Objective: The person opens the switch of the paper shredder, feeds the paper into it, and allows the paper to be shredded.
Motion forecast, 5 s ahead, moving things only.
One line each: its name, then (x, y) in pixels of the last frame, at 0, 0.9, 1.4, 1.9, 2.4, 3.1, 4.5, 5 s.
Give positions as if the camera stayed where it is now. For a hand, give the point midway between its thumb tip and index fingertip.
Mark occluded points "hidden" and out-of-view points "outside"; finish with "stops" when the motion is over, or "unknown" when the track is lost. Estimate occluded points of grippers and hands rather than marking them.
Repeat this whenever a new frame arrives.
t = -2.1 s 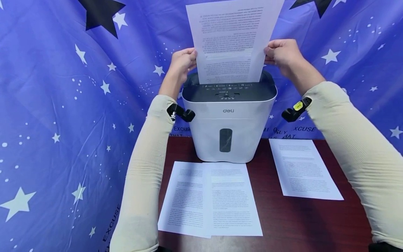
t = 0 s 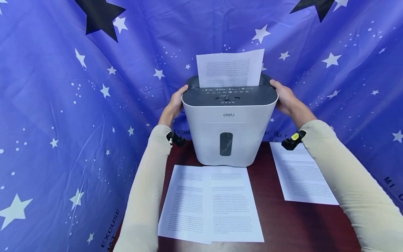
left hand: (194, 86) (194, 87) (193, 86) (193, 86) (193, 86) (193, 86) (200, 158) (205, 175)
right hand: (272, 80) (273, 81) (273, 81) (272, 79) (273, 81) (273, 79) (268, 152) (263, 172)

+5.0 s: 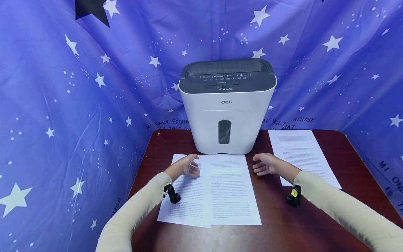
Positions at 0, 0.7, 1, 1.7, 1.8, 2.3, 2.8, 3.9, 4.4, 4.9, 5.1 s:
printed paper sheet: (229, 188) (229, 188) (229, 188) (229, 189) (230, 189) (229, 189) (230, 189) (232, 177) (234, 144) (238, 90) (241, 67)
left hand: (204, 164) (204, 171) (205, 172) (208, 176) (209, 176) (210, 180) (211, 181) (214, 169) (212, 138) (207, 89) (206, 67)
right hand: (261, 160) (259, 167) (259, 168) (256, 175) (256, 176) (254, 178) (253, 181) (258, 167) (266, 137) (279, 81) (285, 55)

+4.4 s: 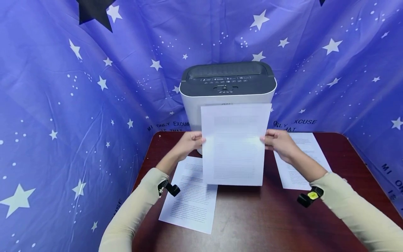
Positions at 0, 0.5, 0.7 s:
printed paper sheet: (234, 146) (237, 93) (240, 70)
left hand: (212, 140) (207, 92) (206, 70)
right hand: (266, 139) (278, 84) (284, 58)

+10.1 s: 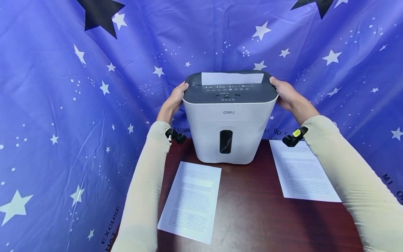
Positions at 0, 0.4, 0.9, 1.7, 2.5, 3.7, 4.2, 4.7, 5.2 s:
left hand: (193, 81) (193, 82) (193, 82) (193, 81) (190, 91) (181, 169) (181, 180) (183, 181) (184, 181)
right hand: (273, 77) (273, 77) (273, 77) (273, 77) (282, 91) (237, 173) (230, 181) (231, 182) (233, 182)

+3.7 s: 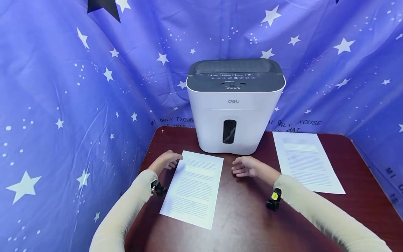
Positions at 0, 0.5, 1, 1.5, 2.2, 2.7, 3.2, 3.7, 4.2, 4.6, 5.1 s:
printed paper sheet: (194, 188) (197, 188) (200, 188) (201, 188) (203, 188) (203, 187) (208, 185) (212, 184) (214, 185) (219, 177) (227, 152)
left hand: (184, 159) (183, 169) (186, 171) (187, 171) (186, 173) (188, 175) (192, 176) (198, 178) (200, 180) (203, 171) (208, 146)
right hand: (239, 164) (232, 172) (233, 172) (235, 173) (236, 175) (235, 176) (234, 179) (234, 179) (236, 180) (242, 171) (252, 146)

